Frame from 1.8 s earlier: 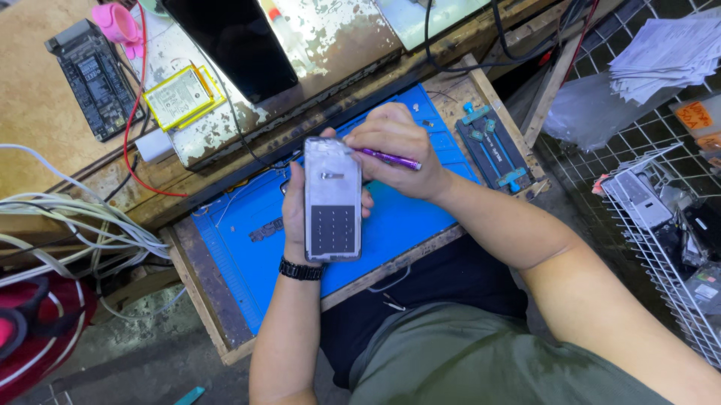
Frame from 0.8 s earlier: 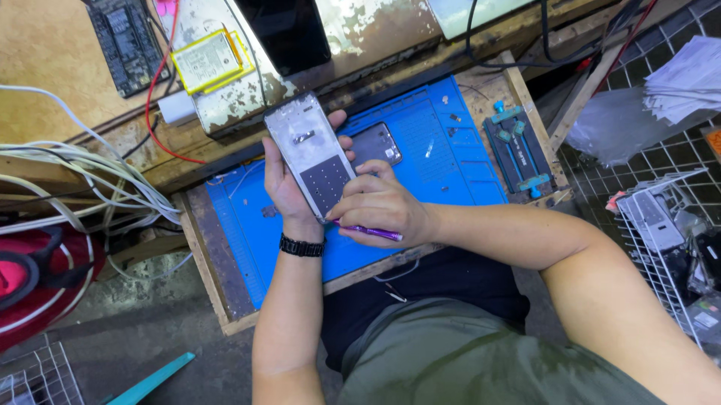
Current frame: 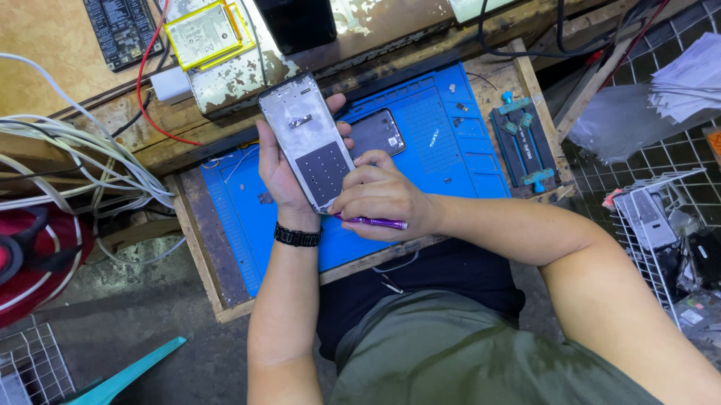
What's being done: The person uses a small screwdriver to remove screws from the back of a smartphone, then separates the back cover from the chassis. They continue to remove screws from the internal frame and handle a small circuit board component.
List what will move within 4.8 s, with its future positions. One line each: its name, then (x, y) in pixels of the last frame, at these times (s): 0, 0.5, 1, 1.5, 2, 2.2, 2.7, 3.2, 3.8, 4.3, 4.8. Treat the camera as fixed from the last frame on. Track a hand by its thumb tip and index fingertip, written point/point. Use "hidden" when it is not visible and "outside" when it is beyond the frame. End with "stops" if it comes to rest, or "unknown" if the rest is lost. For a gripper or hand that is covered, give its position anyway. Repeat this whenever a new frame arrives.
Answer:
silver smartphone chassis: (309, 142) (309, 141) (311, 140) (318, 141) (330, 143) (332, 144) (348, 150) (364, 161) (374, 166) stops
small purple screwdriver: (372, 222) (370, 220) (372, 222) (373, 215) (373, 201) (373, 199) (379, 182) (391, 167) (403, 155) (405, 150) (405, 146)
left hand: (253, 124)/(311, 90) (257, 124)/(314, 90) (260, 123)/(317, 91) (268, 122)/(329, 95) (280, 121)/(341, 96) (283, 121)/(343, 98) (303, 125)/(362, 108) (322, 128)/(369, 117) (340, 131)/(383, 120) stops
right hand: (344, 225)/(341, 217) (340, 223)/(338, 216) (339, 220)/(338, 215) (337, 209)/(343, 205) (341, 197)/(348, 194) (340, 193)/(347, 190) (350, 179)/(351, 173) (362, 160)/(361, 149) (372, 145)/(378, 138) (373, 140)/(382, 134) (377, 137)/(385, 129)

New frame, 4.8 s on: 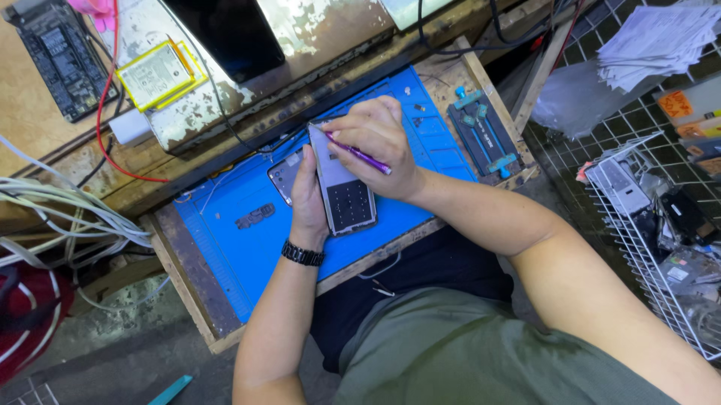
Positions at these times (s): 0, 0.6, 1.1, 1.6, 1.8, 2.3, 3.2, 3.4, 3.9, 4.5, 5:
silver smartphone chassis: (339, 178) (334, 174) (323, 167) (306, 150) (308, 151) (297, 118) (296, 119) (307, 117) (314, 177) (350, 208) (358, 209)
small purple screwdriver: (360, 155) (369, 144) (397, 123) (367, 131) (357, 126) (388, 91) (364, 89) (394, 82) (358, 129) (375, 111) (362, 123)
left hand: (303, 147)/(343, 133) (293, 147)/(329, 127) (308, 166)/(298, 116) (339, 160)/(276, 125) (341, 157)/(280, 122) (270, 147)/(230, 123) (257, 152)/(251, 143) (249, 166)/(243, 149) (289, 163)/(284, 150) (355, 184)/(355, 174) (370, 189)/(363, 176)
right hand: (332, 150)/(338, 142) (341, 138)/(346, 128) (368, 124)/(355, 94) (341, 132)/(325, 117) (336, 134)/(323, 112) (358, 95)/(354, 75) (360, 107)/(345, 90) (369, 90)/(362, 85) (343, 141)/(333, 137) (358, 117)/(355, 106) (353, 130)/(352, 121)

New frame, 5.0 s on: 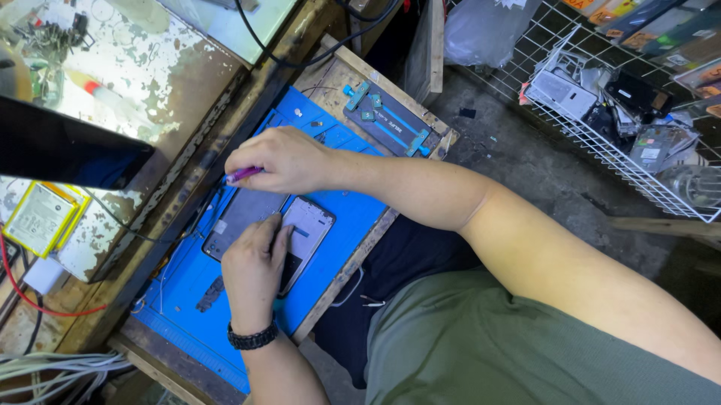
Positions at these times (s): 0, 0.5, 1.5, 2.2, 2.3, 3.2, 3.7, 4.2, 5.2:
left hand: (290, 228)/(279, 218) (291, 229)/(277, 219) (247, 229)/(233, 224) (134, 267)/(122, 255) (117, 274)/(101, 266) (128, 290)/(122, 286) (156, 285)/(147, 289) (181, 269)/(170, 272) (178, 259)/(176, 260)
right hand: (237, 188)/(234, 177) (227, 175)/(234, 168) (240, 182)/(249, 167) (257, 160)/(252, 160) (257, 163)/(247, 162) (260, 187)/(248, 171) (261, 173)/(246, 164) (264, 170)/(251, 159) (265, 163)/(253, 156)

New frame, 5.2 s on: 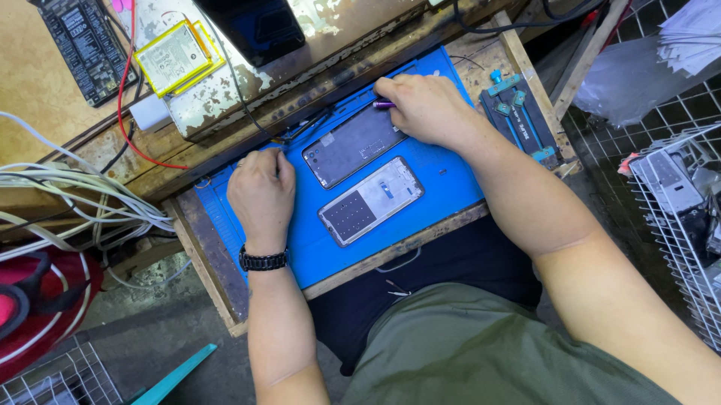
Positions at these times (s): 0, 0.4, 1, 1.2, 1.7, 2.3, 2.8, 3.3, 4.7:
small black circuit board component: hidden hidden (247, 149) (237, 147) (233, 148) hidden hidden hidden (142, 135)
left hand: (281, 154)/(278, 154) (251, 152)/(250, 152) (232, 146)/(240, 154) (217, 149)/(227, 156) (214, 148)/(222, 155) (279, 155)/(272, 159) (278, 146)/(273, 158) (297, 158)/(287, 166) (131, 158)/(129, 166)

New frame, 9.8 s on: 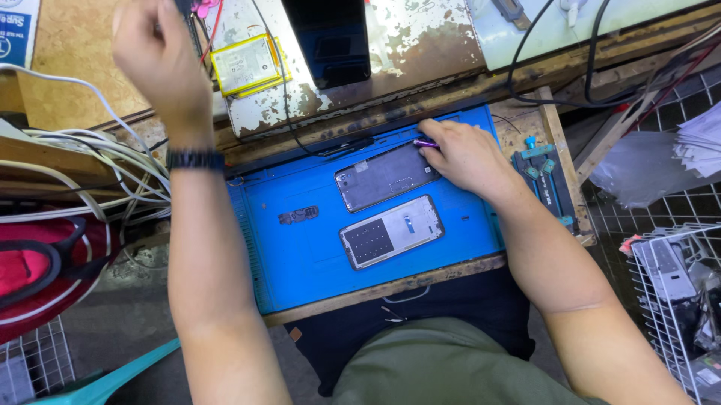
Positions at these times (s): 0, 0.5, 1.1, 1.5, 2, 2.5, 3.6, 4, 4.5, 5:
small purple screwdriver: (426, 143) (428, 151) (416, 157) (414, 153) (415, 151) (410, 160) (412, 155) (412, 156) (411, 155) (408, 152)
small black circuit board component: hidden (358, 159) (381, 170) (376, 170) (377, 170) (387, 180) (374, 165) stops
left hand: outside/(172, 18) (330, 163)/(332, 166) (364, 185)/(362, 177) (369, 186)/(362, 173) (375, 189)/(365, 167) (386, 190)/(378, 159) (366, 181)/(356, 157) (364, 179)/(353, 158) (365, 178)/(353, 162) (351, 172)/(361, 177)
right hand: (423, 152)/(425, 132) (408, 162)/(398, 140) (399, 173)/(390, 160) (397, 169)/(388, 153) (400, 165)/(390, 150) (391, 172)/(382, 153) (397, 170)/(388, 149) (397, 169)/(388, 150) (397, 168)/(389, 151) (396, 161)/(389, 153)

